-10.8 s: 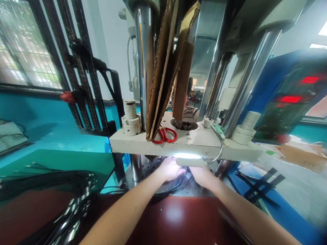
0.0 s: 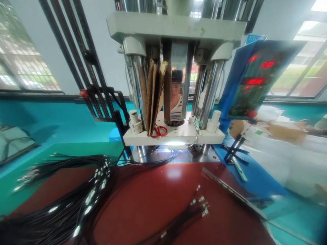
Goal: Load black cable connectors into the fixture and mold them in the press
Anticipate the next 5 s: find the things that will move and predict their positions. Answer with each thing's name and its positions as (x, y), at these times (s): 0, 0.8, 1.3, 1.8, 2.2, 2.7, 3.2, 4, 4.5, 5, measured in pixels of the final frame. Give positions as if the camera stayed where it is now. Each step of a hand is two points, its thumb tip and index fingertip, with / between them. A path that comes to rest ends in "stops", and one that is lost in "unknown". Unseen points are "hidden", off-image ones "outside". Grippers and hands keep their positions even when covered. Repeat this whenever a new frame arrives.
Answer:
metal fixture bar: (232, 193) (232, 193) (232, 193) (232, 193) (232, 193) (232, 193) (232, 193) (227, 190) (202, 197) (198, 198)
bunch of black cables with metal connectors: (186, 214) (186, 214) (181, 222) outside (186, 216) (203, 234) outside (188, 233) (189, 230) (190, 227)

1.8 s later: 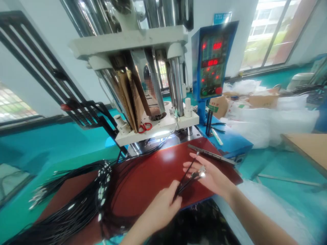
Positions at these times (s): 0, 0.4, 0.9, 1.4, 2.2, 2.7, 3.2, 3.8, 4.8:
metal fixture bar: (211, 154) (211, 154) (211, 154) (211, 154) (209, 154) (186, 163) (184, 164) (188, 164) (189, 165)
bunch of black cables with metal connectors: (181, 187) (169, 172) (182, 180) (179, 188) (175, 184) (176, 183) (176, 181) (175, 182) (173, 184)
left hand: (180, 195)/(181, 192) (172, 176)/(170, 183) (183, 183)/(184, 192) (194, 175)/(193, 182) (187, 173)/(186, 175) (189, 178)/(189, 179) (191, 177)/(192, 182) (188, 176)/(186, 178) (186, 170)/(183, 175)
right hand: (200, 163)/(190, 155) (198, 159)/(193, 162) (194, 154)/(186, 150) (183, 160)/(175, 163) (227, 163)/(223, 163) (190, 163)/(191, 173) (187, 167)/(184, 170) (191, 167)/(188, 162) (190, 167)/(189, 163)

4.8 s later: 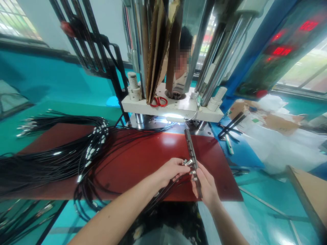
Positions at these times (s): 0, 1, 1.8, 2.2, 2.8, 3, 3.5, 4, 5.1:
metal fixture bar: (194, 163) (192, 164) (188, 164) (191, 163) (187, 164) stops
left hand: (192, 169)/(186, 171) (183, 159)/(180, 163) (187, 163)/(182, 168) (177, 150)/(177, 154) (183, 159)/(177, 163) (182, 159)/(177, 162) (181, 159)/(176, 162) (181, 158)/(177, 162) (176, 156)/(173, 158)
right hand: (196, 167)/(193, 160) (195, 168)/(191, 161) (192, 169)/(188, 162) (194, 168)/(190, 161) (192, 170)/(188, 163) stops

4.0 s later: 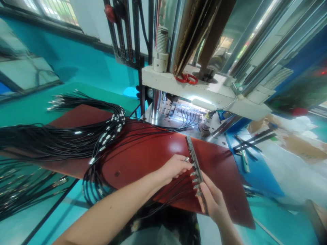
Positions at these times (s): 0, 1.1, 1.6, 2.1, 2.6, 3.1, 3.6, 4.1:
left hand: (194, 166)/(188, 168) (189, 161)/(185, 163) (188, 159)/(184, 168) (188, 160)/(187, 167) (188, 159)/(188, 167) (185, 151)/(183, 158) stops

